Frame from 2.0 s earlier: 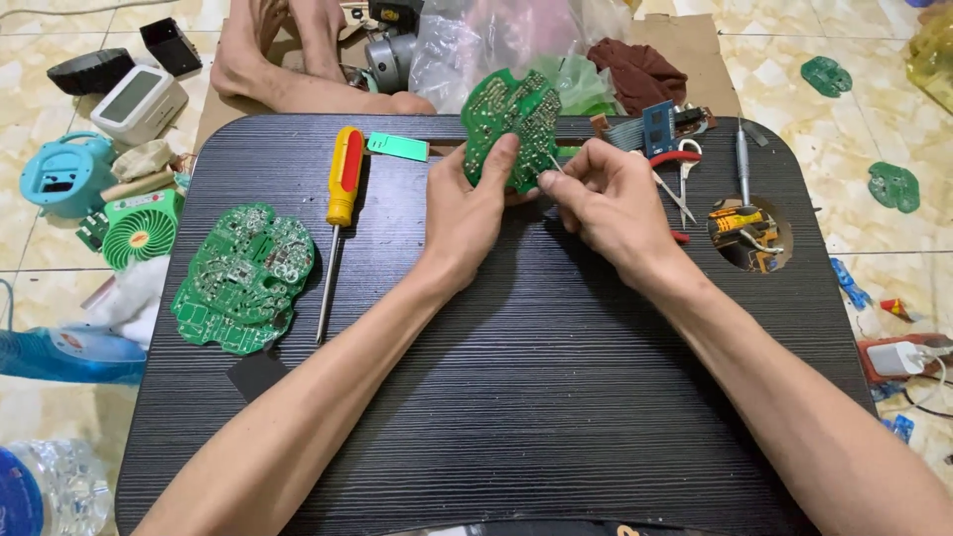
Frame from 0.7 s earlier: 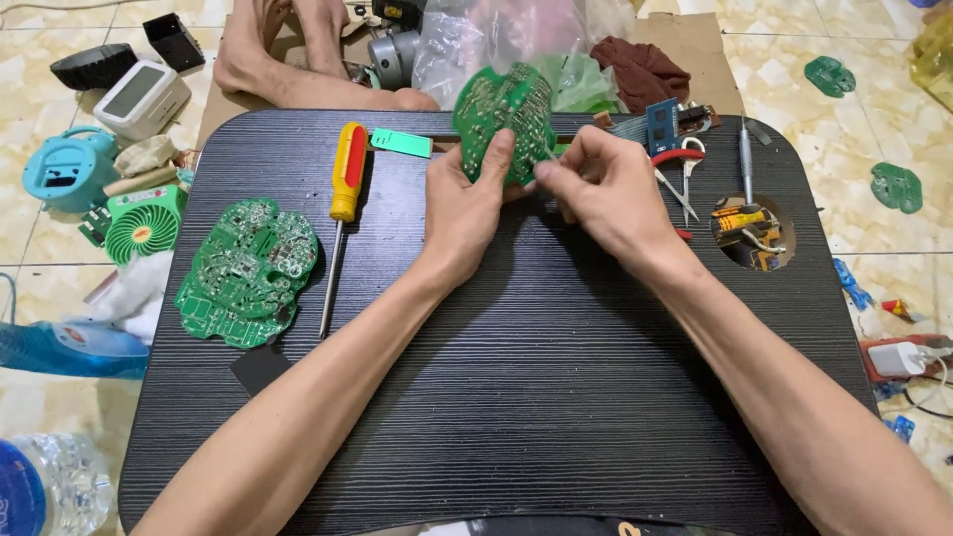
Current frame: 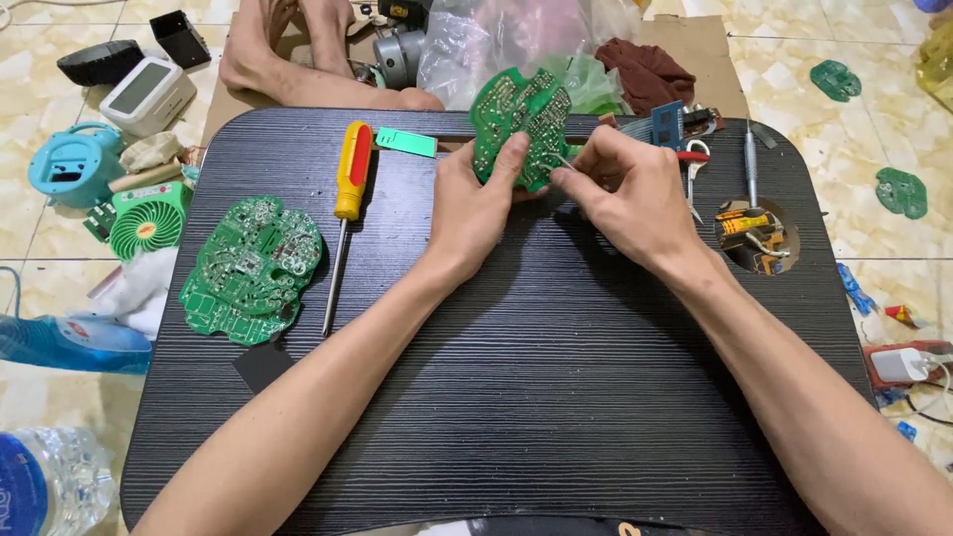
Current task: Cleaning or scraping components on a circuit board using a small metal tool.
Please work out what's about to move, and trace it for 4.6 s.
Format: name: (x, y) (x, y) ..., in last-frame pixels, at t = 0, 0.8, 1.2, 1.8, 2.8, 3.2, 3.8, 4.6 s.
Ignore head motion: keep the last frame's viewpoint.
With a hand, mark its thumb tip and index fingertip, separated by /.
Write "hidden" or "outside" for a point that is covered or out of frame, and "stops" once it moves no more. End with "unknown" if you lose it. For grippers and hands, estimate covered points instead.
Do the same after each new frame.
green circuit board: (521, 125) (507, 123) (512, 123) (517, 130) (502, 117) (498, 116) stops
metal tweezers: (573, 168) (581, 167) (572, 175) hidden (566, 171) (572, 180) (584, 200) (587, 194)
left hand: (523, 130)/(531, 153) (526, 124)/(516, 134) (523, 131)/(506, 141) (516, 128)/(503, 127) (502, 114)/(493, 117) (491, 115)/(484, 113) (491, 117)/(486, 110) (509, 118)/(490, 104)
right hand: (560, 175)/(571, 179) (558, 175)/(568, 168) (555, 174)/(557, 170) (544, 181)/(555, 193) (554, 181)/(554, 178) (561, 179)/(558, 169) (560, 175)/(537, 172) (564, 170)/(544, 162)

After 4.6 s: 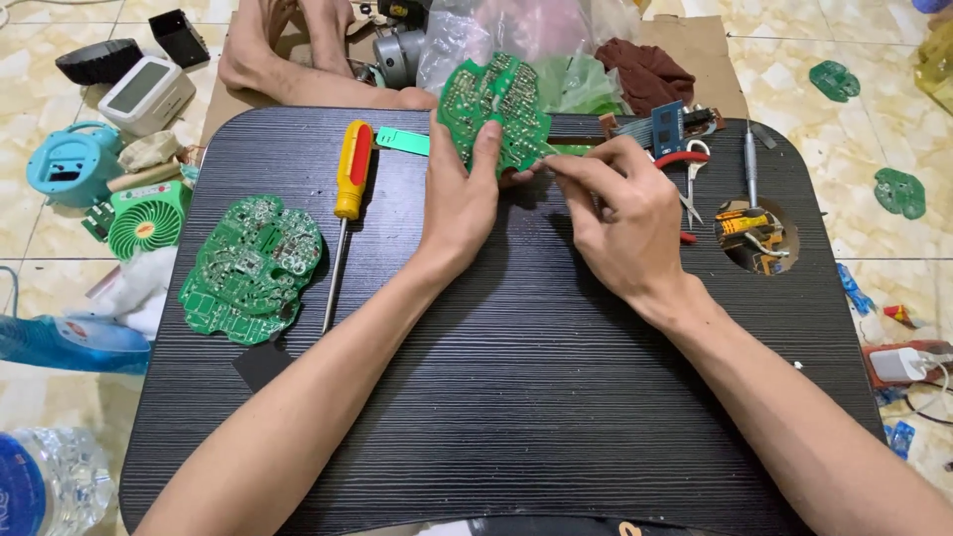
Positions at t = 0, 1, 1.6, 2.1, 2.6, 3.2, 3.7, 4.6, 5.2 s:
green circuit board: (494, 112) (504, 113) (497, 119) (513, 125) (517, 130) (515, 131) stops
metal tweezers: (587, 194) (584, 186) (620, 161) (636, 154) (637, 159) (620, 165) (639, 158) (627, 163) (622, 172)
left hand: (509, 118)/(490, 104) (494, 127)/(483, 104) (507, 123)/(493, 118) (525, 130)/(520, 126) (551, 164)/(534, 141) (547, 171)/(529, 149) stops
right hand: (564, 169)/(544, 161) (562, 187)/(540, 170) (607, 182)/(583, 126) (604, 141)/(596, 131) (588, 149)/(595, 139) (574, 154)/(585, 150) (585, 149)/(598, 147) (570, 147)/(585, 148) (558, 148)/(577, 148)

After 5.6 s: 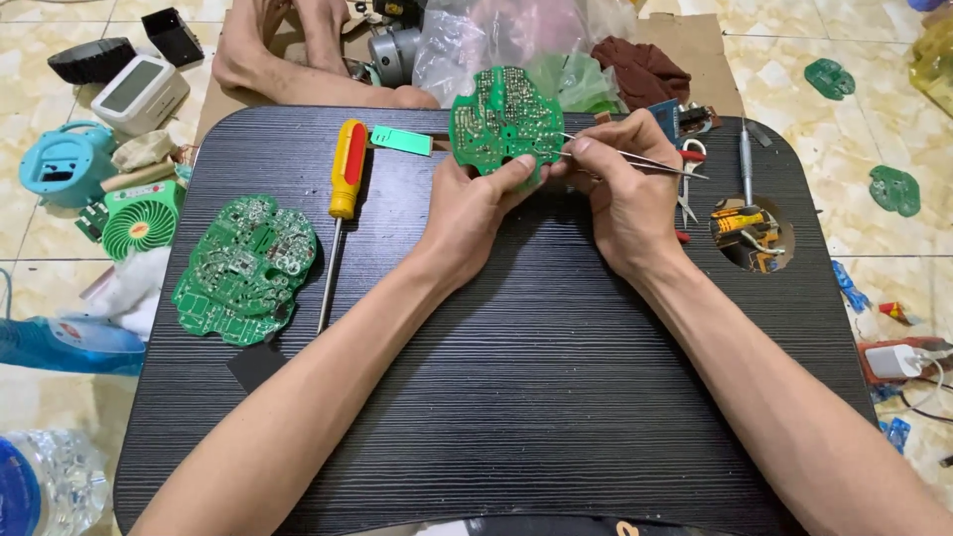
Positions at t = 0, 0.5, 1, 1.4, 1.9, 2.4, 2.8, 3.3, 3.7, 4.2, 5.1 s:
green circuit board: (506, 122) (512, 119) (514, 119) (512, 122) (525, 120) stops
metal tweezers: (633, 159) (641, 151) (632, 154) (620, 158) (600, 164) stops
left hand: (537, 157)/(525, 139) (534, 149)/(523, 146) (533, 140)/(522, 143) (533, 140)/(520, 148) (521, 131)/(516, 156) (519, 128)/(520, 158) (517, 131)/(519, 158) (516, 123)/(522, 162) (515, 127)/(517, 167) (518, 121)/(523, 165) (515, 129)/(522, 153)
right hand: (576, 139)/(596, 140) (592, 127)/(606, 125) (587, 130)/(601, 127) (569, 143)/(581, 139) (548, 161)/(561, 151) (542, 161)/(555, 151) (548, 160)/(559, 152) (547, 157)/(558, 149) (539, 163)/(555, 156) (556, 153)/(570, 150) (537, 166)/(552, 158)

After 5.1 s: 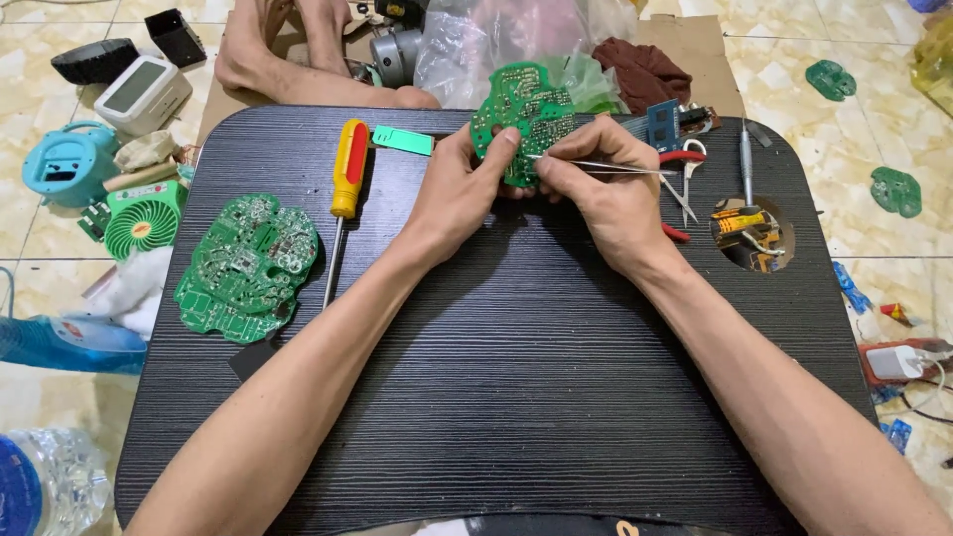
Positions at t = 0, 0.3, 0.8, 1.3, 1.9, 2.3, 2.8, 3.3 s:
metal tweezers: (602, 167) (610, 158) (602, 169) (608, 162) (613, 160) (604, 165) (611, 160) (628, 153)
right hand: (537, 164)/(553, 156) (553, 152)/(565, 147) (532, 164)/(552, 159) (551, 153)/(567, 152) (557, 152)/(576, 151) (543, 161)/(564, 158) (551, 152)/(569, 150) (578, 136)/(592, 139)

